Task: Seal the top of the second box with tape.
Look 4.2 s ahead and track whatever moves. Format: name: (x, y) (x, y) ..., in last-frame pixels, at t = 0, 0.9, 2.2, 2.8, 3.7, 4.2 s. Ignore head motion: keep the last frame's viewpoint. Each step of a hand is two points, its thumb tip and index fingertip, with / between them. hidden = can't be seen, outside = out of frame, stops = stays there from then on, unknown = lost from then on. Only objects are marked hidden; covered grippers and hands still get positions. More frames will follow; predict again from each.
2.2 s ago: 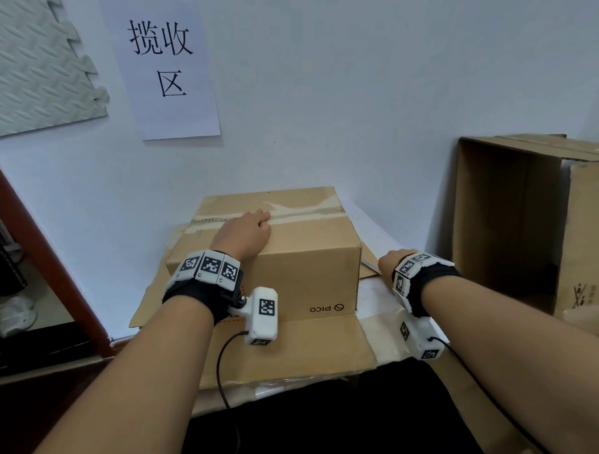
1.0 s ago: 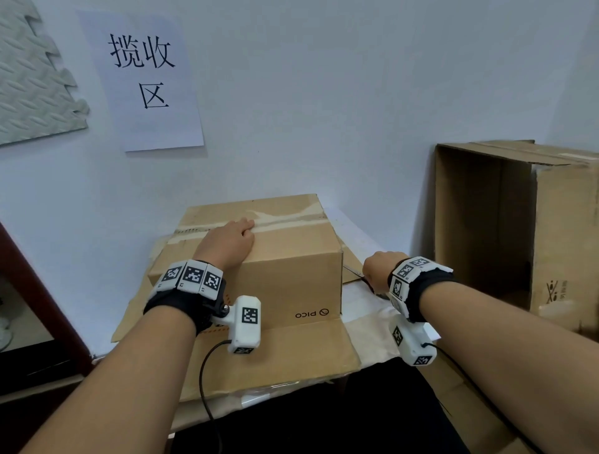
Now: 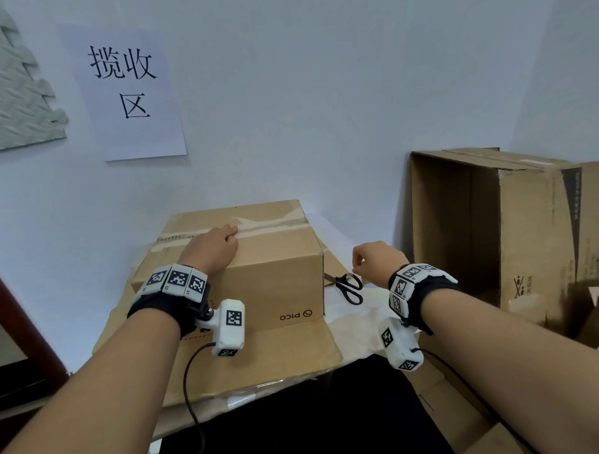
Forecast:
yellowish tape roll: hidden (376, 286) (353, 224) (290, 218) (297, 225) (316, 226)
black-handled scissors: (344, 285) (352, 282) (336, 212) (268, 209) (272, 224) (273, 232)
left hand: (230, 236)/(236, 224) (230, 236)/(236, 224) (230, 235)/(237, 224) (261, 224)/(269, 205) (272, 219)/(277, 218) (281, 235)/(279, 240)
right hand: (361, 265)/(356, 269) (364, 266)/(360, 269) (352, 195)/(352, 199) (281, 187)/(283, 192) (279, 199)/(275, 201) (306, 197)/(302, 199)

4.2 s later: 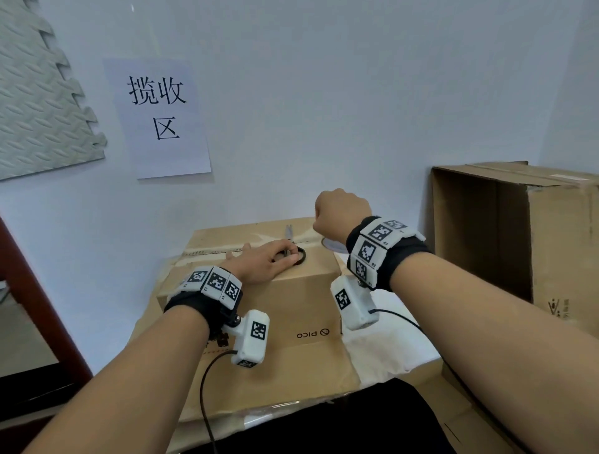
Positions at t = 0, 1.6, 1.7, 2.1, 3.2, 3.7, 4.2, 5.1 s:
yellowish tape roll: (334, 244) hidden hidden (350, 238) (404, 282) (386, 323) (372, 284) (288, 225)
black-handled scissors: (292, 250) hidden hidden (299, 262) (383, 246) (361, 299) (355, 320) (355, 320)
left hand: (299, 253)/(298, 258) (276, 248)/(284, 241) (277, 247)/(285, 241) (275, 247)/(282, 243) (275, 249)/(280, 243) (275, 250)/(280, 244) (275, 250)/(280, 244) (253, 250)/(260, 243)

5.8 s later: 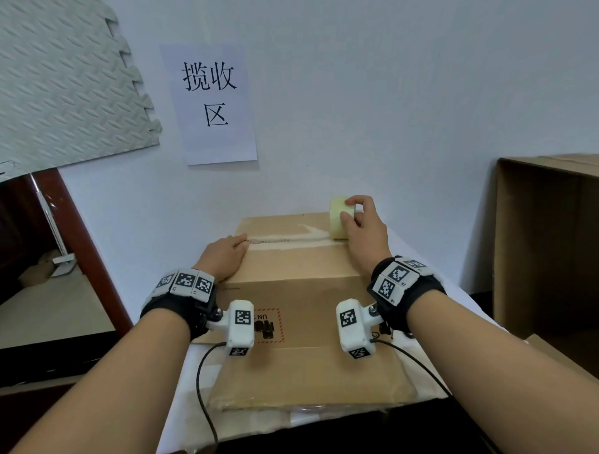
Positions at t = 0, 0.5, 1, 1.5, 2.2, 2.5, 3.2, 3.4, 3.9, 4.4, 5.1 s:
yellowish tape roll: (342, 218) (321, 218) (282, 226) (278, 229) (276, 229) (276, 230) (274, 228) (273, 229) (270, 230) (270, 229) (273, 218)
left hand: (246, 241)/(246, 234) (241, 242)/(242, 236) (239, 243)/(242, 238) (238, 237)/(242, 229) (256, 209)/(257, 212) (256, 208)/(255, 211) (251, 208)/(251, 212) (249, 205)/(248, 209) (242, 195)/(239, 202) (229, 203)/(227, 196) (243, 242)/(244, 232)
right hand: (346, 213)/(347, 204) (332, 206)/(323, 193) (275, 201)/(272, 200) (269, 207)/(265, 209) (267, 207)/(262, 213) (266, 208)/(261, 211) (271, 203)/(271, 212) (265, 203)/(272, 216) (253, 202)/(258, 206) (256, 203)/(257, 207) (264, 191)/(261, 194)

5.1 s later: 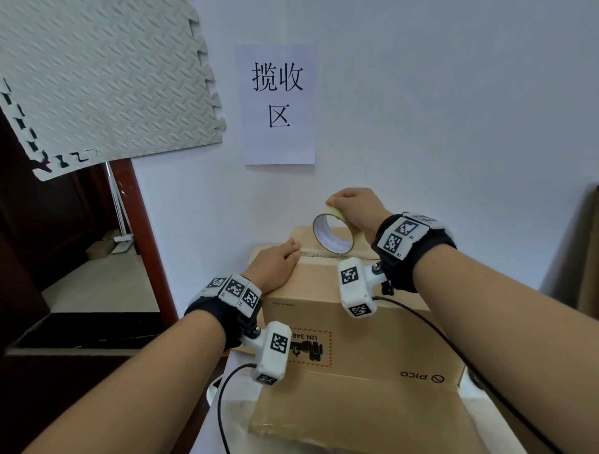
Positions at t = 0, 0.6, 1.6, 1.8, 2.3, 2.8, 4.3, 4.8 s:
yellowish tape roll: (334, 231) (325, 242) (323, 246) (322, 246) (320, 245) (316, 240) (326, 245) (317, 245)
left hand: (299, 252)/(299, 242) (296, 252)/(297, 243) (290, 199)/(298, 227) (295, 219)/(298, 227) (294, 234)/(298, 239) (291, 235)/(298, 240) (290, 225)/(289, 234) (277, 236)/(270, 242)
right hand: (328, 201)/(325, 204) (309, 220)/(308, 223) (303, 222)/(302, 225) (303, 224)/(302, 226) (301, 218)/(312, 228) (310, 206)/(319, 236) (305, 217)/(320, 235) (305, 216)/(316, 232)

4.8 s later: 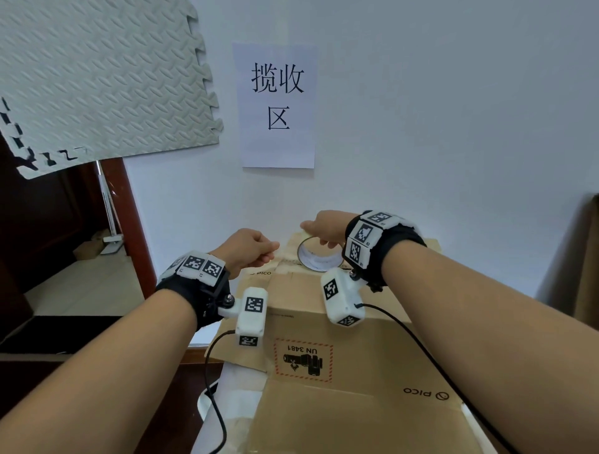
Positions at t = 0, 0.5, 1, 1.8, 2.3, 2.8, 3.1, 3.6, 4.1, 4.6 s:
yellowish tape roll: (319, 253) (294, 255) (277, 256) (279, 260) (284, 264) (296, 260) (298, 260) (298, 264) (304, 264) (312, 257)
left hand: (277, 243)/(271, 249) (268, 255)/(261, 260) (270, 260)/(267, 266) (286, 270)/(282, 276) (297, 273)/(301, 279) (303, 277)/(293, 265) (302, 280)/(304, 287) (299, 274)/(280, 270) (302, 276)/(285, 255) (301, 274)/(289, 260)
right hand: (307, 223)/(318, 239) (293, 229)/(310, 242) (295, 230)/(308, 241) (296, 230)/(308, 241) (295, 230)/(308, 241) (296, 230)/(311, 242) (297, 230)/(312, 241) (298, 228)/(314, 242) (293, 227)/(310, 243) (303, 213)/(315, 231)

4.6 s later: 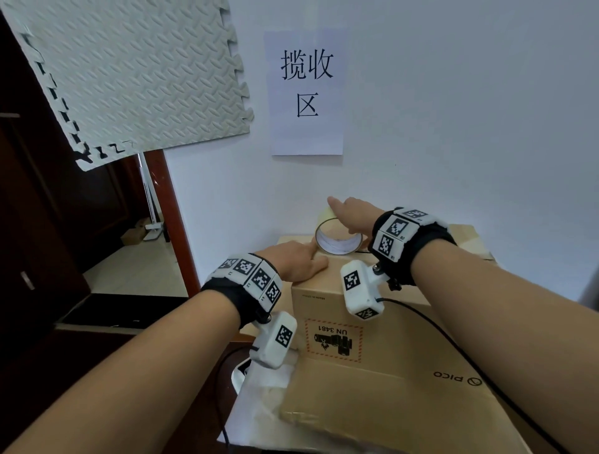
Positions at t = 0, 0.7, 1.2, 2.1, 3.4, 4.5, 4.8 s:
brown PICO cardboard box: (389, 304) (389, 304) (387, 303) (373, 278) stops
yellowish tape roll: (339, 233) (396, 241) (396, 241) (396, 241) (350, 200) (365, 201) (365, 201)
left hand: (327, 257)/(316, 244) (327, 256)/(318, 251) (324, 262)/(317, 291) (376, 252)/(340, 241) (334, 211)/(330, 205) (347, 233)/(340, 219) (344, 244)/(308, 228)
right hand: (330, 199)/(342, 216) (459, 264)/(457, 257) (467, 265)/(468, 251) (457, 246)/(451, 247) (456, 249)/(439, 244) (461, 246)/(447, 240) (465, 241)/(458, 234)

